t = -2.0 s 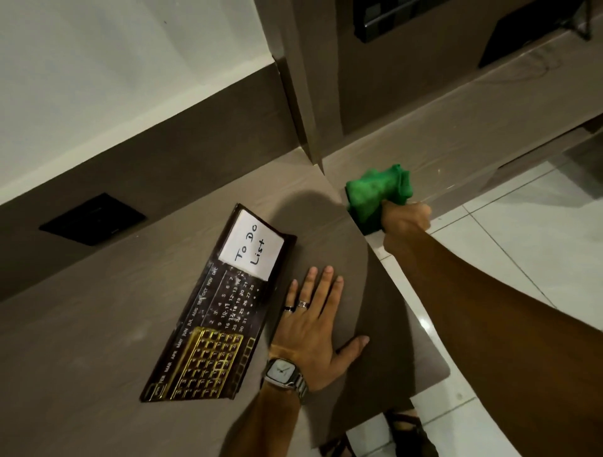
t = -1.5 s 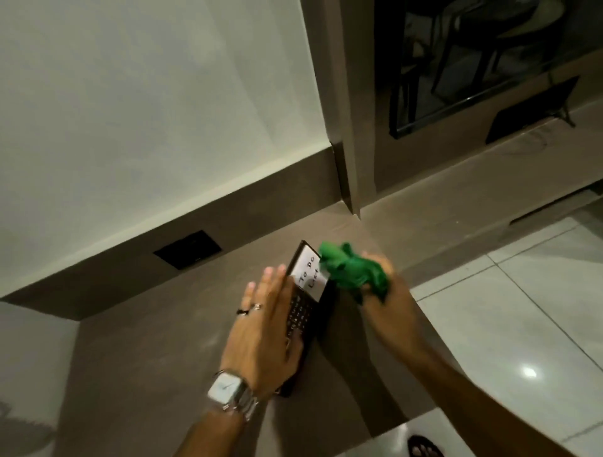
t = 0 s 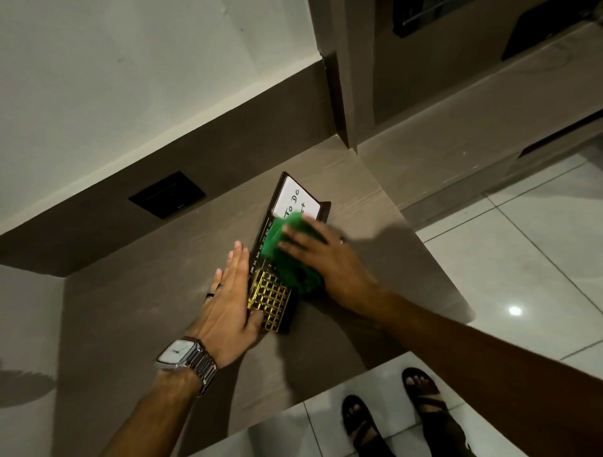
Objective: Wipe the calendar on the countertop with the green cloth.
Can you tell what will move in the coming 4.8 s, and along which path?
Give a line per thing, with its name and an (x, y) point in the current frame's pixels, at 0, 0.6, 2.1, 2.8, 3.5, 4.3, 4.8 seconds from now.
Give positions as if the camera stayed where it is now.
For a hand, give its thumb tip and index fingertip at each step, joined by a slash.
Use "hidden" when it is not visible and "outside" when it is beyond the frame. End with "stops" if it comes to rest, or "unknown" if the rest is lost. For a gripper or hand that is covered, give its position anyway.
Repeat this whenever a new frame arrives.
green cloth: (293, 252) (308, 286) (326, 248) (342, 203) (329, 213) (311, 255) (321, 269)
right hand: (308, 272)/(284, 237) (314, 308)/(292, 277) (319, 289)/(310, 277) (335, 216)/(328, 218) (340, 239)/(317, 223) (314, 283)/(300, 268) (312, 316)/(302, 300)

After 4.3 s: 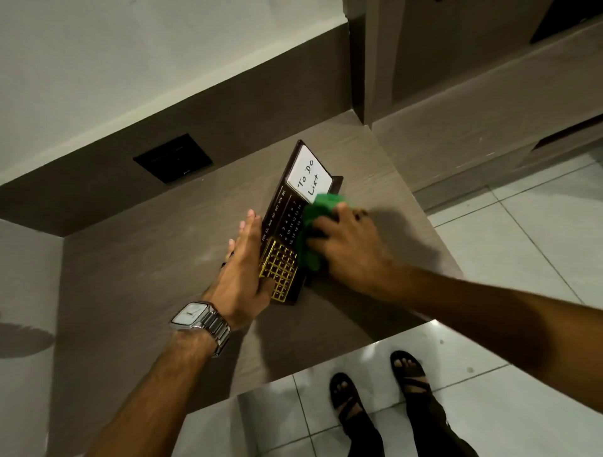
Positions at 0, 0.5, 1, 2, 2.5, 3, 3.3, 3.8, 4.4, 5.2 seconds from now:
green cloth: (320, 229) (329, 243) (333, 240) (308, 210) (292, 230) (297, 195) (286, 202) (290, 179) (313, 189) (307, 167)
left hand: (265, 281)/(255, 211) (272, 280)/(254, 213) (270, 281)/(253, 213) (269, 279)/(256, 209) (271, 280)/(265, 210) (277, 268)/(268, 214) (270, 277)/(245, 213) (268, 279)/(238, 212) (264, 280)/(257, 212) (265, 280)/(261, 208)
right hand: (321, 256)/(308, 241) (317, 289)/(308, 273) (321, 285)/(317, 271) (327, 240)/(319, 206) (312, 248)/(283, 228) (327, 217)/(296, 181) (314, 218)/(282, 188) (290, 174)/(295, 169) (340, 214)/(315, 170) (312, 172)/(295, 157)

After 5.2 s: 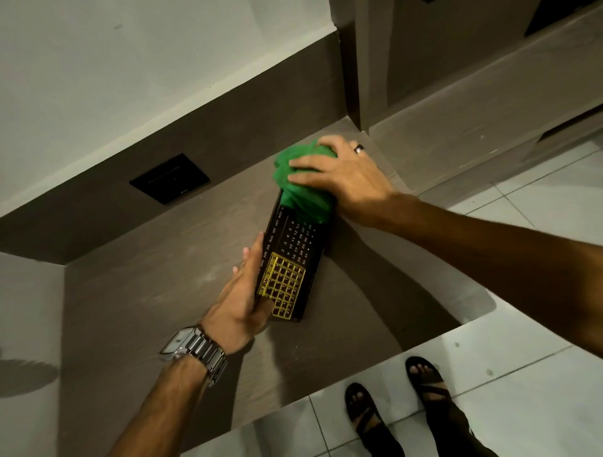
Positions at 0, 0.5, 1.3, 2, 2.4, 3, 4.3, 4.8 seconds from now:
green cloth: (305, 180) (298, 185) (328, 229) (291, 242) (299, 237) (293, 224) (353, 188) (360, 200)
right hand: (311, 185)/(292, 171) (313, 195)/(284, 175) (344, 242)/(318, 220) (315, 250)/(286, 226) (319, 248)/(289, 223) (317, 231)/(289, 204) (368, 191)/(357, 176) (346, 223)/(338, 208)

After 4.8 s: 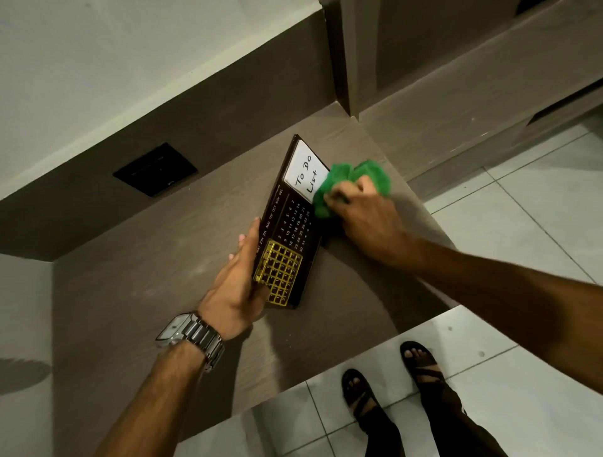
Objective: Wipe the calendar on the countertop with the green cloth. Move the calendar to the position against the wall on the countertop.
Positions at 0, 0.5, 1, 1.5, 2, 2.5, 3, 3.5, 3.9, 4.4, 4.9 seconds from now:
green cloth: (351, 186) (343, 221) (324, 186) (329, 226) (314, 266) (334, 203) (326, 278) (404, 135) (398, 142) stops
right hand: (337, 210)/(328, 195) (323, 269)/(320, 255) (341, 182)/(335, 158) (338, 231)/(312, 227) (333, 293)/(311, 291) (342, 220)/(331, 210) (354, 280)/(326, 246) (430, 136)/(421, 112) (409, 173)/(389, 143) (411, 197)/(390, 167) (313, 171)/(287, 136)

